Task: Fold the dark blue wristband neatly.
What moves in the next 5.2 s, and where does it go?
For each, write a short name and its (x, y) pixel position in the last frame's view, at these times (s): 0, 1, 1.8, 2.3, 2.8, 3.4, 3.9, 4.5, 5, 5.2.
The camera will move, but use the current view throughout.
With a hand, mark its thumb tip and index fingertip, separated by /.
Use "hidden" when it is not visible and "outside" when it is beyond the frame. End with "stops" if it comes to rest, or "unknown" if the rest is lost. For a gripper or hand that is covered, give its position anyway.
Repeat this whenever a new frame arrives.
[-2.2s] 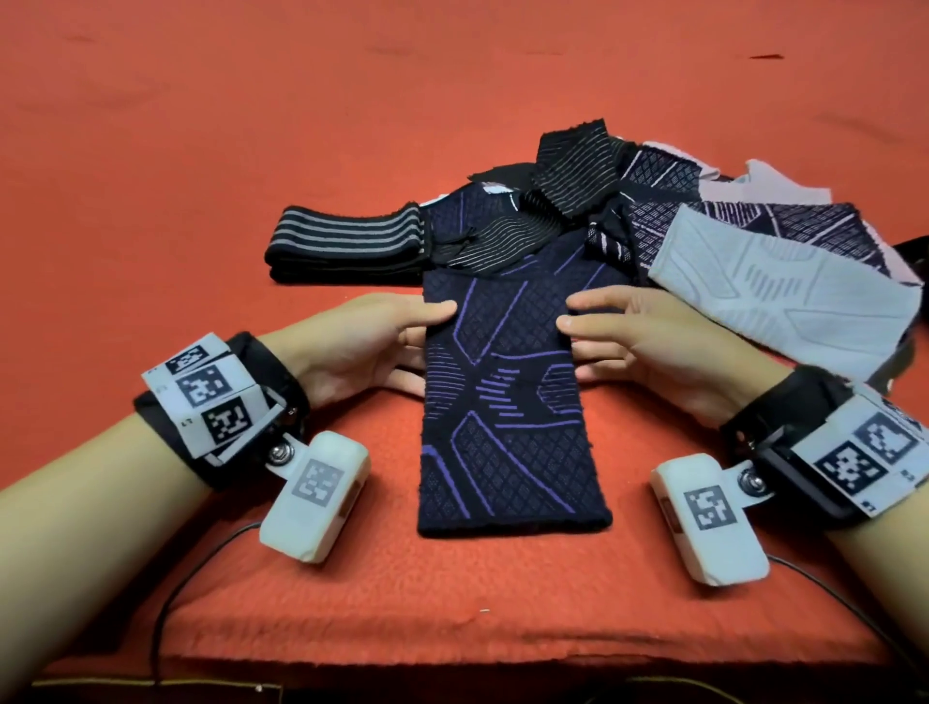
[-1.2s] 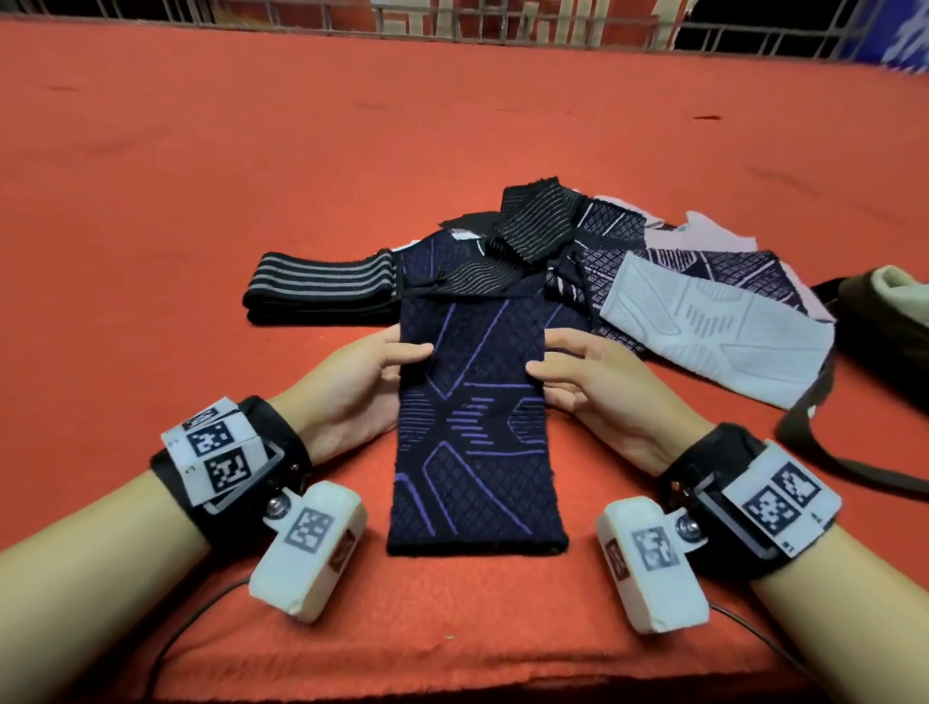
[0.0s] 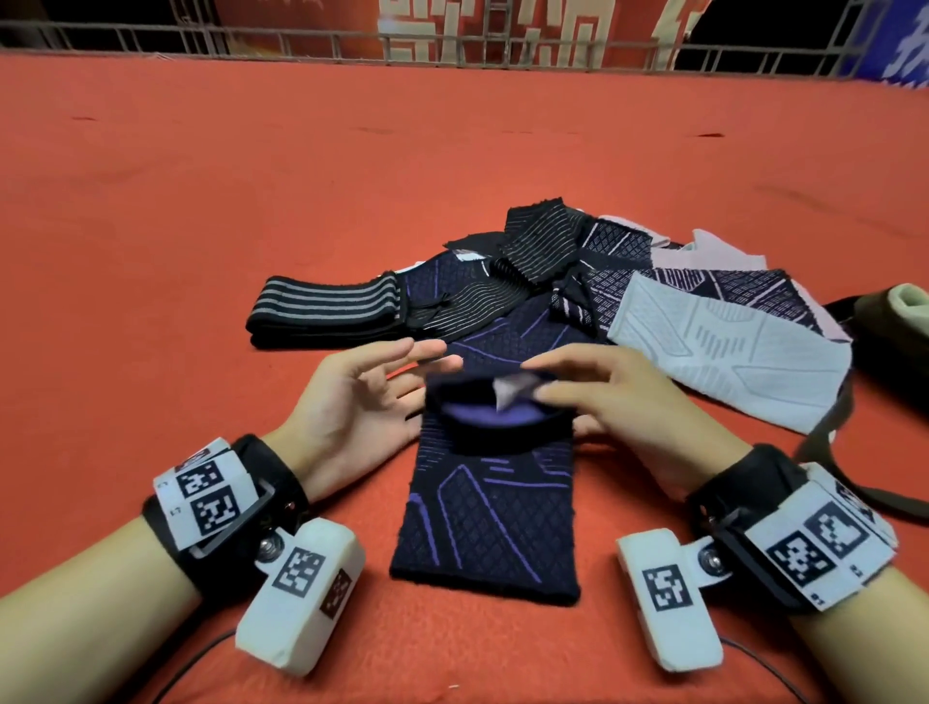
dark blue wristband with purple pattern: (491, 472) (635, 317) stops
black elastic wrap with thin white stripes: (541, 241) (530, 237) (471, 321) (615, 266) (456, 407) (503, 325) (559, 328) (475, 390) (465, 411) (462, 431)
black elastic wrap with thin white stripes: (476, 306) (439, 301) (418, 486) (348, 420) (426, 486) (560, 425) (394, 371) (379, 485) stops
left hand: (417, 352)/(448, 348) (374, 340)/(398, 347) (442, 462)/(468, 455) (367, 363)/(399, 364) (439, 405)/(473, 384) (434, 383)/(453, 374) (378, 346)/(371, 327) (455, 361)/(456, 321) (460, 418)/(446, 432) (454, 444)/(479, 441)
right hand: (539, 394)/(524, 372) (469, 307)/(475, 318) (520, 449)/(496, 382) (654, 281)/(682, 248) (512, 391)/(485, 357) (576, 297)/(527, 288) (611, 299)/(567, 281) (517, 352)/(503, 342) (545, 323)/(510, 336) (518, 376)/(528, 330)

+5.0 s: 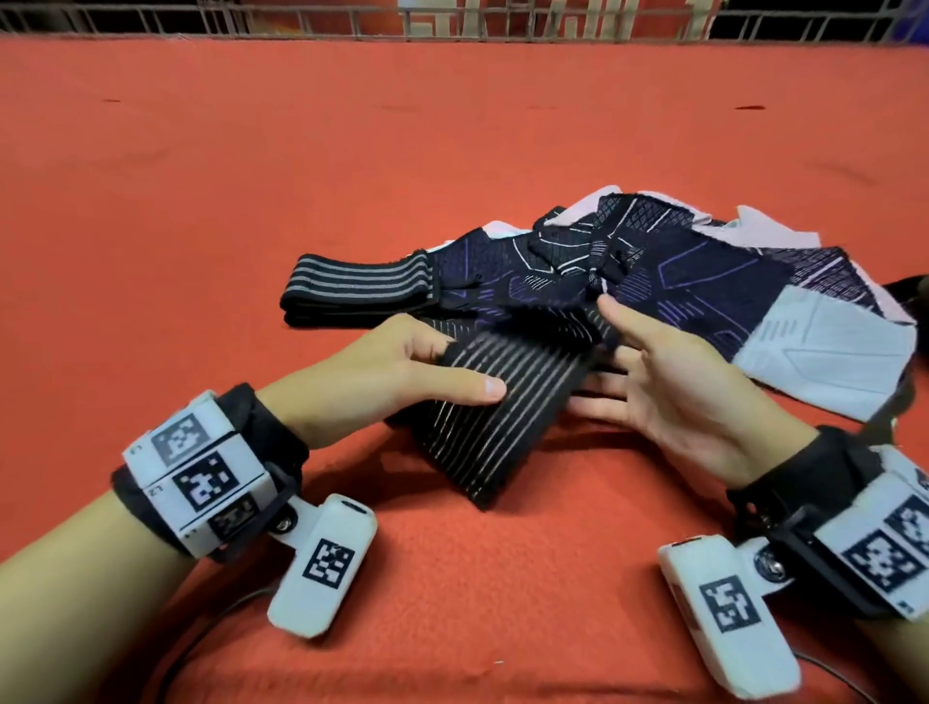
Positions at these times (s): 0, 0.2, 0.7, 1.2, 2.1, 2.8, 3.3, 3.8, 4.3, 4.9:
black elastic wrap with thin white stripes: (505, 392) (502, 412) (570, 430) (525, 430) (533, 430) (537, 427) (536, 432) (540, 421) (536, 436) (531, 389)
left hand: (507, 397)/(489, 412) (497, 424)/(521, 422) (502, 336)/(492, 411) (496, 369)/(516, 372) (530, 333)/(545, 342) (534, 378)/(544, 403) (515, 387)/(543, 365) (500, 329)/(534, 380) (525, 400)/(534, 378) (523, 375)/(533, 360)
right hand: (590, 301)/(551, 316) (561, 356)/(570, 309) (586, 328)/(598, 347) (593, 315)/(573, 284) (569, 329)/(553, 332) (570, 331)/(560, 376) (553, 397)/(530, 354) (570, 379)/(537, 359) (581, 374)/(537, 347) (548, 370)/(531, 352)

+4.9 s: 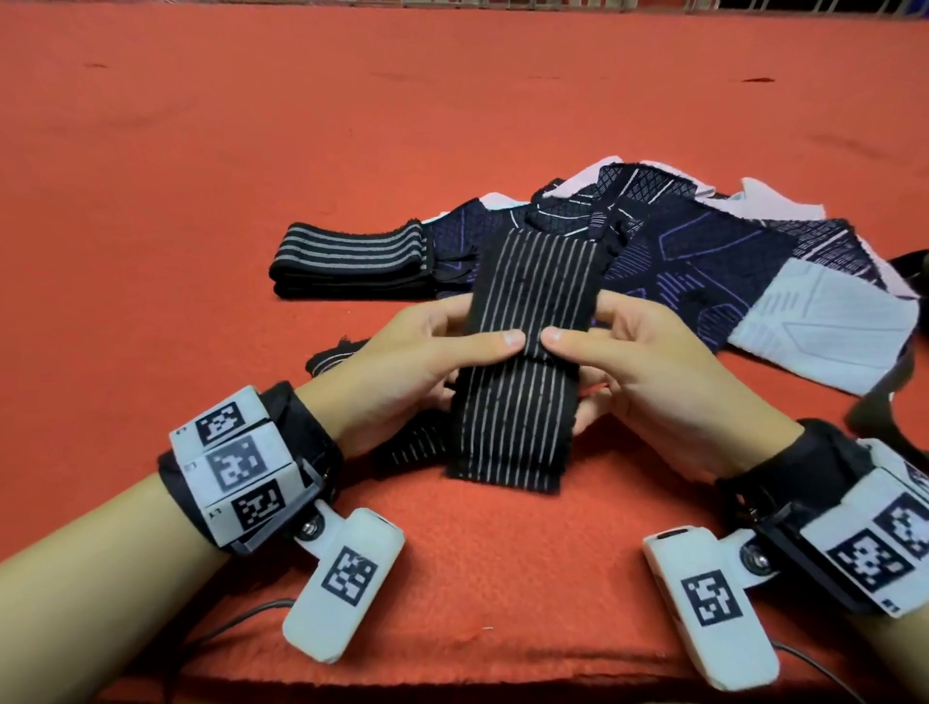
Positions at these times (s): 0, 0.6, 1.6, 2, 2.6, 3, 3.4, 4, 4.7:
black elastic wrap with thin white stripes: (525, 359) (515, 369) (350, 235) (353, 243) stops
black elastic wrap with thin white stripes: (411, 440) (411, 440) (411, 440) (411, 440) (427, 384) (399, 400) (452, 319) (508, 426) (495, 414)
left hand: (517, 344)/(528, 330) (513, 347)/(521, 341) (307, 212)/(325, 202) (344, 231)/(362, 264) (404, 361)/(416, 325) (408, 335)/(388, 347) (373, 309)/(377, 310) (521, 390)/(526, 381) (507, 381)/(511, 389)
right hand: (543, 339)/(526, 321) (570, 341)/(529, 307) (388, 236)/(397, 218) (386, 242)/(390, 240) (445, 345)/(443, 315) (448, 436)/(435, 396) (573, 310)/(576, 290) (568, 337)/(532, 324) (580, 291)/(533, 316)

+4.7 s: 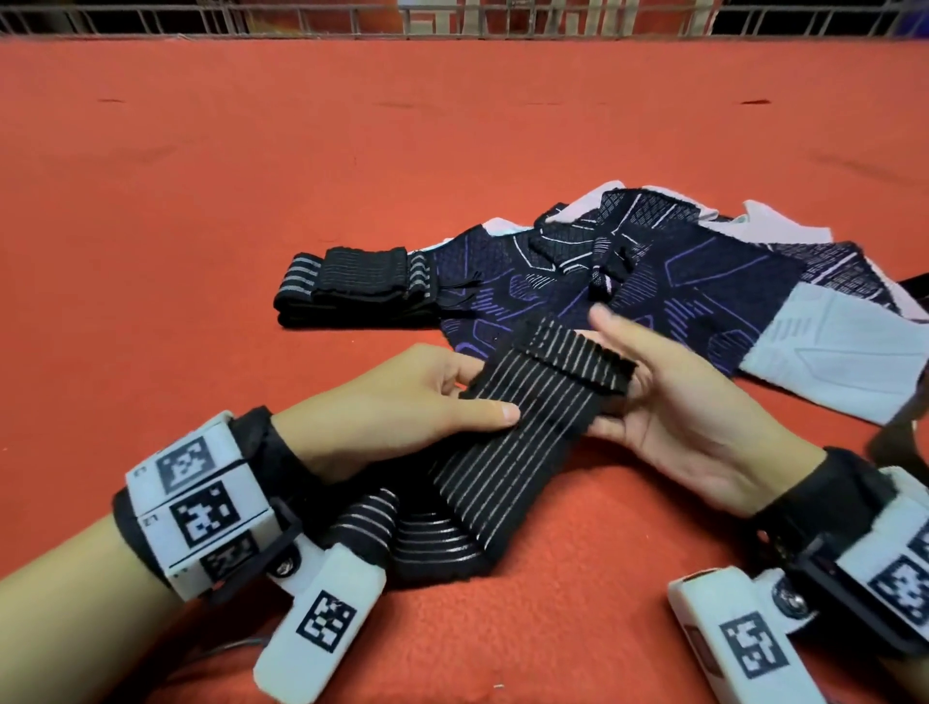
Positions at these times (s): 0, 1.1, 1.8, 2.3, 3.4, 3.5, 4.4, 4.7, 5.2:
black elastic wrap with thin white stripes: (501, 450) (510, 412) (501, 438) (533, 408) (566, 483) (572, 481) (539, 491) (541, 489) (550, 489)
left hand: (514, 415)/(518, 423) (492, 392)/(508, 402) (500, 381)/(516, 351) (506, 357)/(519, 371) (572, 513)/(565, 421) (579, 494)/(580, 426) (540, 498)/(550, 435) (534, 508)/(549, 444) (568, 426)/(589, 452)
right hand: (586, 322)/(538, 347) (618, 285)/(566, 336) (544, 378)/(534, 379) (552, 371)/(533, 385) (636, 376)/(582, 401) (644, 375)/(588, 393) (626, 386)/(618, 406) (569, 424)/(567, 397) (591, 404)/(580, 382)

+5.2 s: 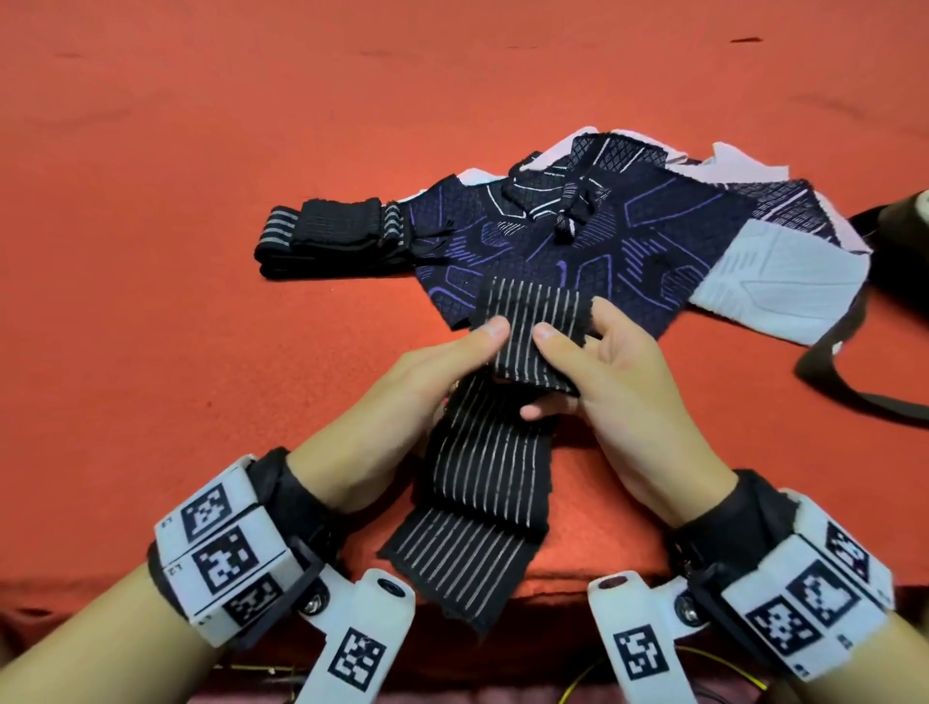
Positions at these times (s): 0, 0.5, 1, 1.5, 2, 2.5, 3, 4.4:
black elastic wrap with thin white stripes: (508, 406) (513, 430) (509, 407) (500, 406) (489, 411) (516, 389) (538, 397) (383, 269)
left hand: (513, 342)/(539, 371) (508, 356)/(529, 380) (498, 357)/(510, 341) (456, 326)/(495, 313) (490, 337)/(516, 351) (523, 379)/(537, 372) (515, 368)/(550, 370) (336, 262)/(333, 230)
right hand: (541, 329)/(533, 310) (564, 305)/(543, 319) (585, 286)/(549, 291) (542, 347)/(525, 320) (549, 314)/(493, 341) (541, 328)/(531, 321) (566, 314)/(550, 300) (381, 255)/(408, 266)

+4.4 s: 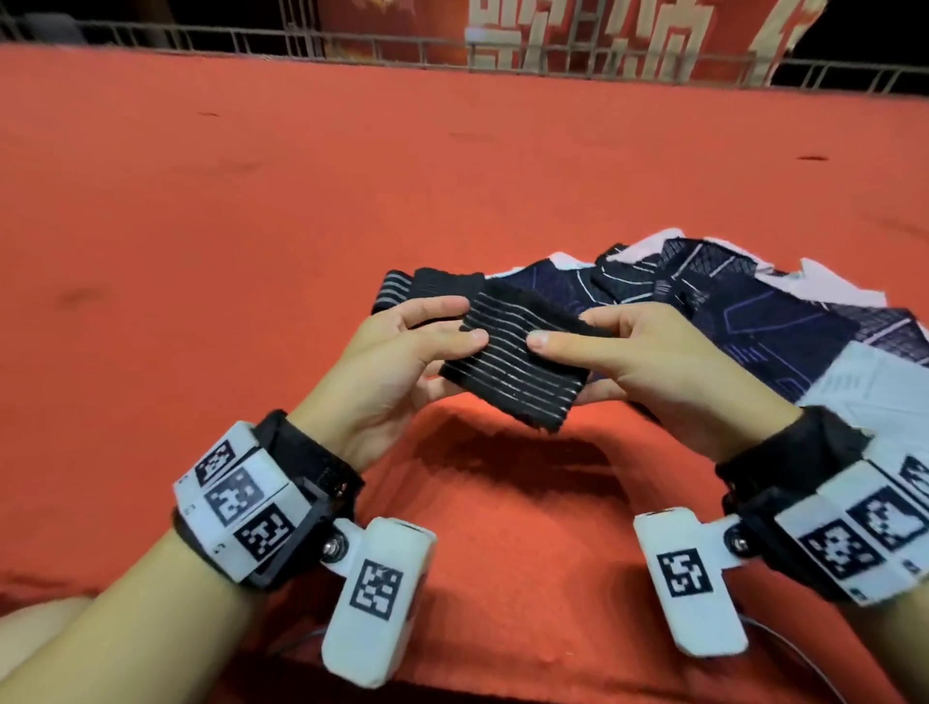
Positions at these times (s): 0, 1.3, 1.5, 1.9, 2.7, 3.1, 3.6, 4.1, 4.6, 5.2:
dark blue wristband with purple pattern: (762, 334) (762, 334) (762, 334) (762, 334) (713, 394) (629, 463) (559, 446) (563, 440) (598, 450) (600, 457)
black elastic wrap with thin white stripes: (520, 353) (448, 289) (442, 284) (457, 284) stops
left hand: (478, 340)/(473, 310) (421, 283)/(430, 274) (413, 274)/(425, 263) (471, 269)/(493, 277) (695, 366)/(717, 370) (588, 395)/(580, 424) (536, 364)/(548, 358) (494, 299)/(545, 354) (557, 362)/(579, 371) (560, 403)/(578, 372)
right hand: (528, 343)/(535, 350) (473, 290)/(480, 285) (473, 283)/(475, 288) (685, 293)/(679, 307) (745, 354)/(745, 355) (619, 396)/(619, 360) (619, 413)/(602, 390) (625, 382)/(604, 352) (627, 395)/(610, 363) (638, 373)/(622, 380)

